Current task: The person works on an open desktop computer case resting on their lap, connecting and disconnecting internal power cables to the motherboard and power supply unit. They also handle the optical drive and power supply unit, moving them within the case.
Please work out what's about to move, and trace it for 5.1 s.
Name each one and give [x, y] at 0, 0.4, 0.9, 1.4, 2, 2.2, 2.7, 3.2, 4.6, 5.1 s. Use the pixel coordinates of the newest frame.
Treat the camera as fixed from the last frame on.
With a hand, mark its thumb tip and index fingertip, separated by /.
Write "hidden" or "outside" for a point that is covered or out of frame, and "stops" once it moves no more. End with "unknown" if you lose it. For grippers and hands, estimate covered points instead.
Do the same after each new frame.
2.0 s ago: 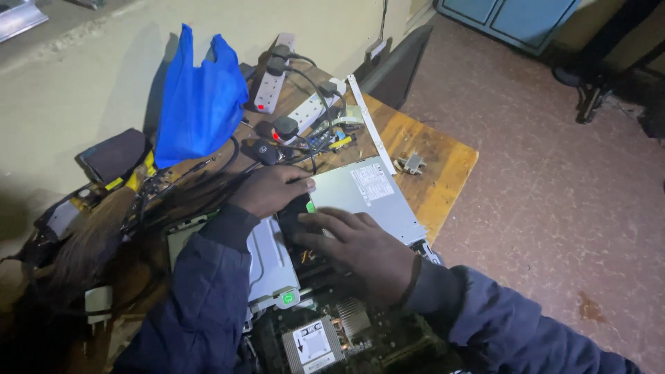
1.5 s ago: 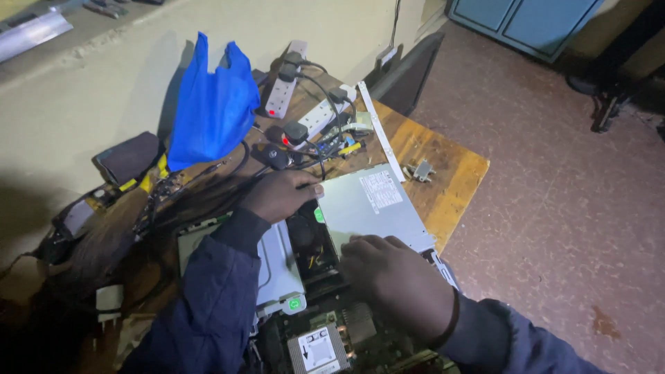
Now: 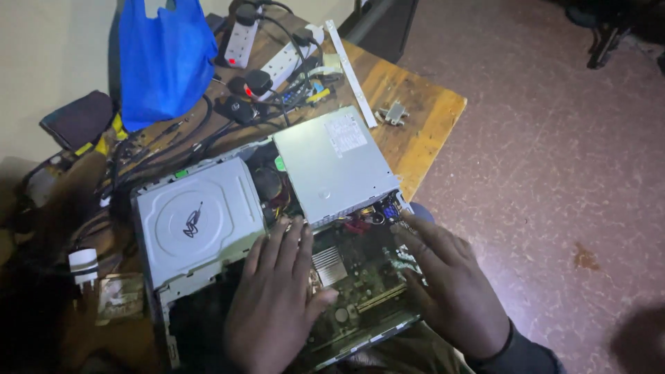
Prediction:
open desktop computer case: [286, 234] [284, 242] [284, 222] [283, 225] [284, 224] [287, 223] [295, 221] [290, 222] stops
left hand: [339, 292]/[309, 228] [317, 310]/[313, 258] [317, 285]/[316, 247] [331, 279]/[315, 237] [329, 278]/[316, 238] [331, 277]/[319, 237] [330, 292]/[316, 235] [331, 284]/[316, 237] [328, 279]/[316, 236] [328, 277]/[315, 237]
right hand: [405, 275]/[395, 231] [417, 259]/[409, 208] [420, 230]/[401, 181] [326, 209]/[300, 174] [329, 212]/[307, 177] [366, 199]/[357, 166] [394, 215]/[401, 169] [387, 214]/[395, 166] stops

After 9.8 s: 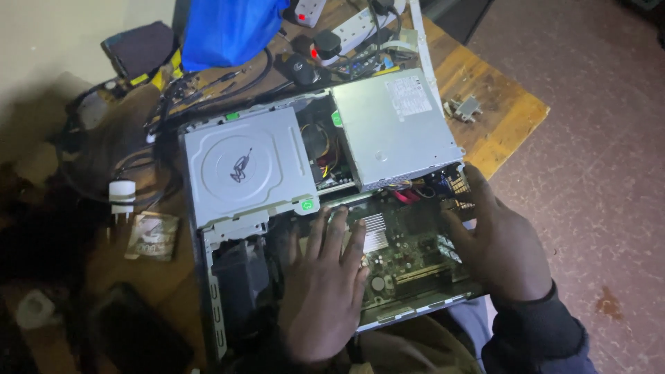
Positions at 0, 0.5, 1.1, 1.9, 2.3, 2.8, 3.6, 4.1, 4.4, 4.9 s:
right hand: [444, 216]/[468, 166] [442, 215]/[467, 164] [437, 187]/[453, 143] [454, 138]/[457, 156] [455, 142]/[463, 160] [455, 144]/[463, 162] [455, 141]/[474, 167] [455, 140]/[477, 167] [452, 180]/[466, 172] [478, 237]/[472, 200]

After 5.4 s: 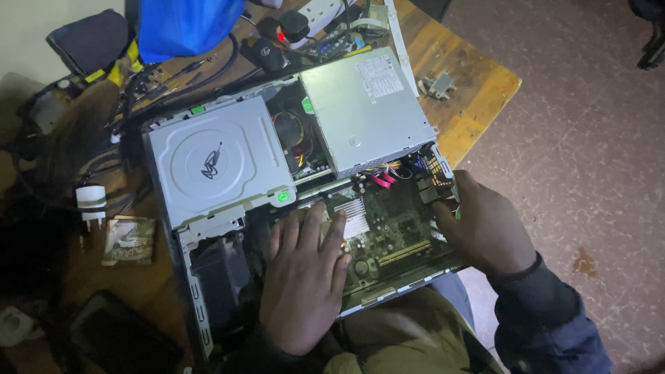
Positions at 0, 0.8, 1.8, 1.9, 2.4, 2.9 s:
right hand: [438, 204]/[446, 185] [419, 202]/[441, 140] [425, 198]/[441, 146] [425, 196]/[439, 147] [431, 198]/[441, 155] [423, 176]/[437, 136]

